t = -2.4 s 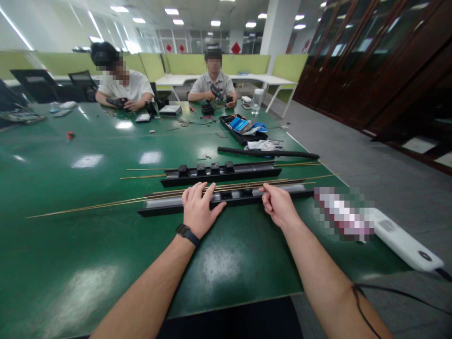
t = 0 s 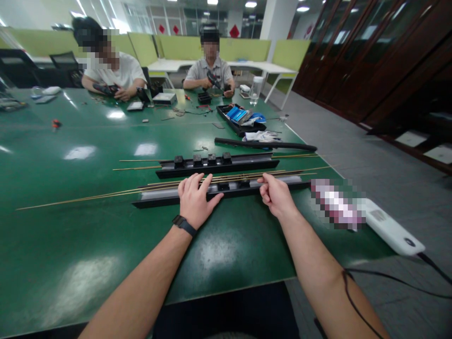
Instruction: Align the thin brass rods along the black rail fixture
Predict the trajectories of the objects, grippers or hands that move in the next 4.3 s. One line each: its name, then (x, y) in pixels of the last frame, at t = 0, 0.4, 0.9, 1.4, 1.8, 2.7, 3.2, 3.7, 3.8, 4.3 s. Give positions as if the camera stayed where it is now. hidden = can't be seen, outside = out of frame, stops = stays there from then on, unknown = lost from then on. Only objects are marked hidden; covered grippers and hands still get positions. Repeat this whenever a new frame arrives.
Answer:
thin brass rod: (194, 183) (195, 183) (195, 183) (196, 182) (198, 182) (200, 182) stops

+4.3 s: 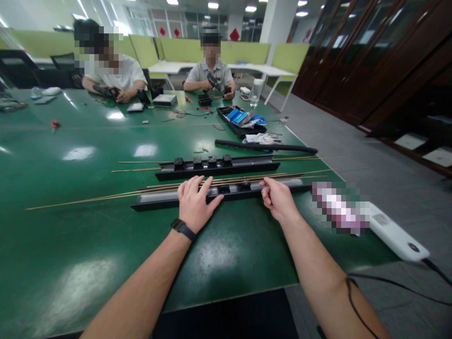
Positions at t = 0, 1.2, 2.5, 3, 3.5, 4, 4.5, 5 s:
thin brass rod: (203, 184) (205, 183) (207, 183) (209, 183) (211, 182) (213, 183) (215, 182) (218, 182)

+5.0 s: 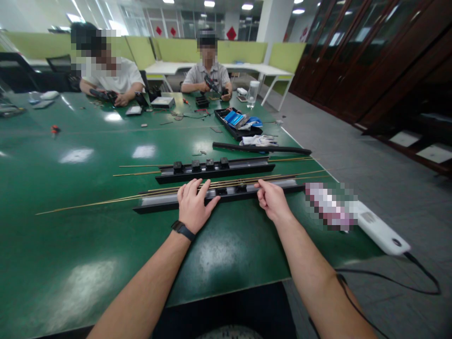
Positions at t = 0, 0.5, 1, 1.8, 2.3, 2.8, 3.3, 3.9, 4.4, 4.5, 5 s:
thin brass rod: (215, 185) (217, 184) (220, 183) (221, 183) (224, 183) (227, 182) (229, 182) (231, 182) (233, 182) stops

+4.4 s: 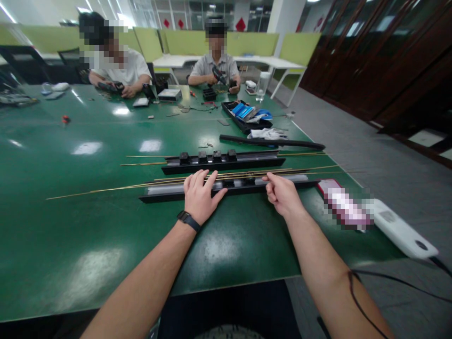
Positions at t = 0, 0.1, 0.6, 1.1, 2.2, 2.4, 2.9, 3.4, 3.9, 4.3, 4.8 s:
thin brass rod: (240, 174) (241, 174) (243, 174) (245, 173) (250, 173) (251, 173) (254, 173) (255, 174) (250, 174) (243, 174) (236, 175)

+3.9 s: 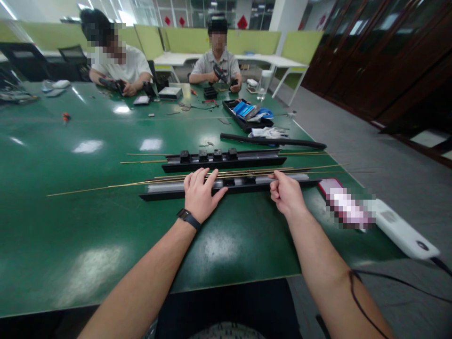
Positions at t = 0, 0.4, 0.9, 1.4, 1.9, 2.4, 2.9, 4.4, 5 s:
thin brass rod: (251, 172) (243, 173) (237, 173) (231, 175) (226, 175) (222, 176) (218, 177) (210, 177) (207, 178)

